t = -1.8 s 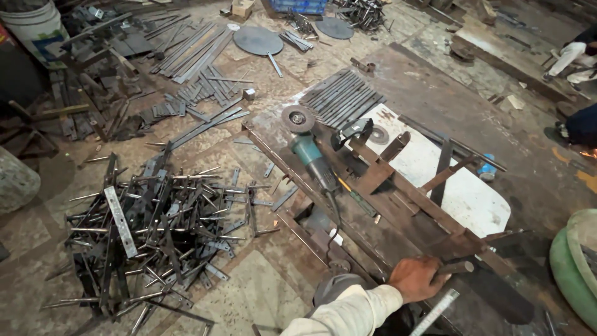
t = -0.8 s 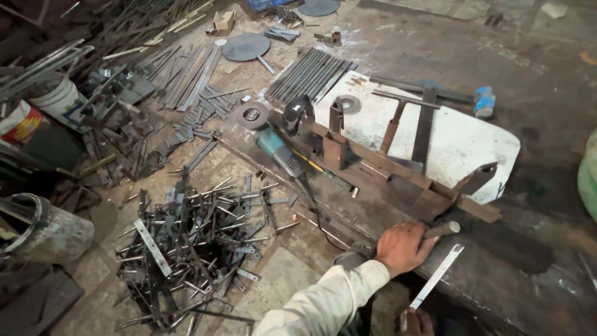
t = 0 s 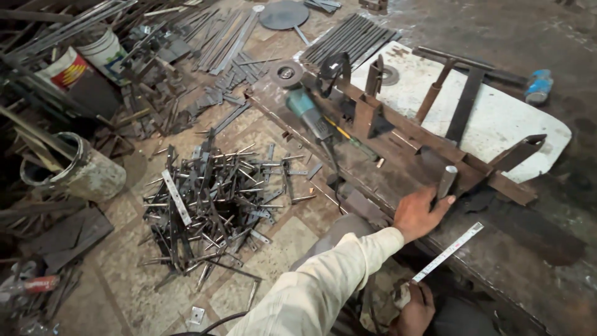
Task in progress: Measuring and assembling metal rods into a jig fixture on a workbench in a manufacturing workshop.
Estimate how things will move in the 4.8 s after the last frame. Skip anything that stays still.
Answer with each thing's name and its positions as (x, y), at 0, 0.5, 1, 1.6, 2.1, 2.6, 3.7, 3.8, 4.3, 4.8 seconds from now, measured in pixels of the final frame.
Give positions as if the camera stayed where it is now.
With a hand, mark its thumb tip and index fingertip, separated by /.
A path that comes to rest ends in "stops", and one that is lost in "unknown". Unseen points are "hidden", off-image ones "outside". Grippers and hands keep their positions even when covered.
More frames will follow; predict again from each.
tapered steel rod: (445, 186) (448, 190) (438, 192) (433, 233) (416, 242) (423, 250) (396, 203) (399, 209) (444, 284) (404, 230)
tape measure with white blade: (438, 260) (432, 256) (438, 269) (447, 270) (428, 268) (429, 266) (455, 310) (455, 308) (455, 312) (434, 276)
left hand: (451, 199)/(439, 192) (457, 205)/(441, 201) (451, 194)/(439, 194) (440, 223)/(436, 227) (418, 223)/(422, 233) (423, 225)/(424, 236) (388, 184)/(392, 183) (391, 191)/(394, 188) (453, 302)/(447, 289) (418, 221)/(412, 219)
right hand: (413, 283)/(411, 279) (410, 281)/(408, 277) (417, 295)/(414, 291) (435, 298)/(433, 296) (430, 298)/(435, 297) (429, 294)/(430, 294) (456, 308)/(460, 310) (456, 307)/(460, 309) (453, 309)/(458, 310) (446, 303)/(450, 306)

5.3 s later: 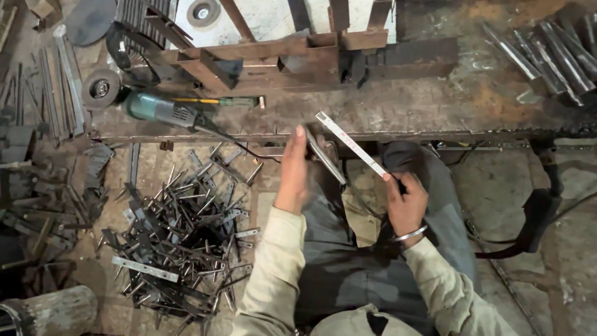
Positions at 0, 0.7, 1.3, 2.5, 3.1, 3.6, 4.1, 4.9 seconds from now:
tape measure with white blade: (365, 156) (353, 164) (349, 167) (349, 167) (346, 169) stops
left hand: (300, 130)/(313, 128) (276, 139)/(303, 133) (279, 139)/(306, 136) (277, 137)/(298, 139) (276, 140)/(297, 141) stops
right hand: (387, 175)/(394, 175) (381, 182)/(386, 180) (377, 181)/(383, 180) (376, 178)/(384, 177) (375, 180)/(383, 178) stops

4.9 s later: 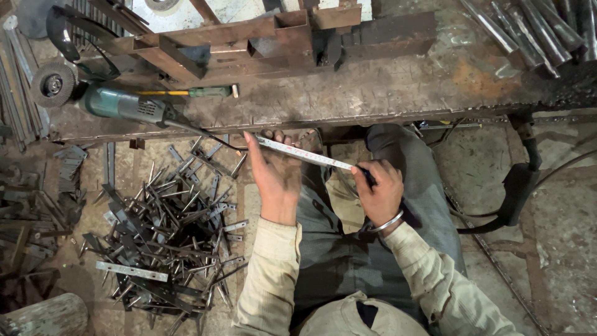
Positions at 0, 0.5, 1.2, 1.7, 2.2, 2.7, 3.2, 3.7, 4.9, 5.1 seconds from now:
tapered steel rod: (292, 154) (291, 154) (280, 153) (281, 154) (283, 149) (288, 158) (286, 162) (287, 163) stops
left hand: (244, 136)/(269, 137) (242, 137)/(268, 137) (230, 138)/(257, 138) (231, 139)/(255, 139) (228, 141)/(256, 140) (236, 148)/(268, 135) (236, 146)/(265, 140) (235, 150)/(260, 145) (240, 152)/(265, 147) (241, 149)/(264, 147)

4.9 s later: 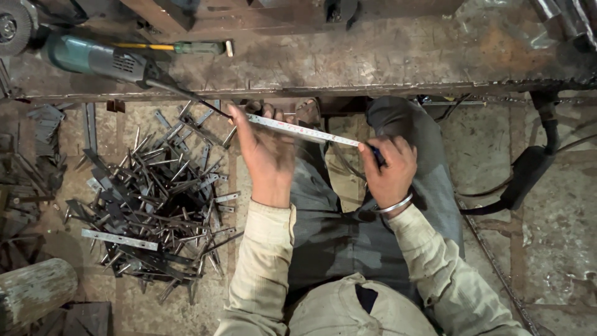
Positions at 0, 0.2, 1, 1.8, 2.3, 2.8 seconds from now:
left hand: (229, 113)/(258, 108) (231, 109)/(258, 108) (230, 110)/(257, 113) (224, 114)/(257, 114) (229, 116)/(258, 113) (236, 108)/(258, 92)

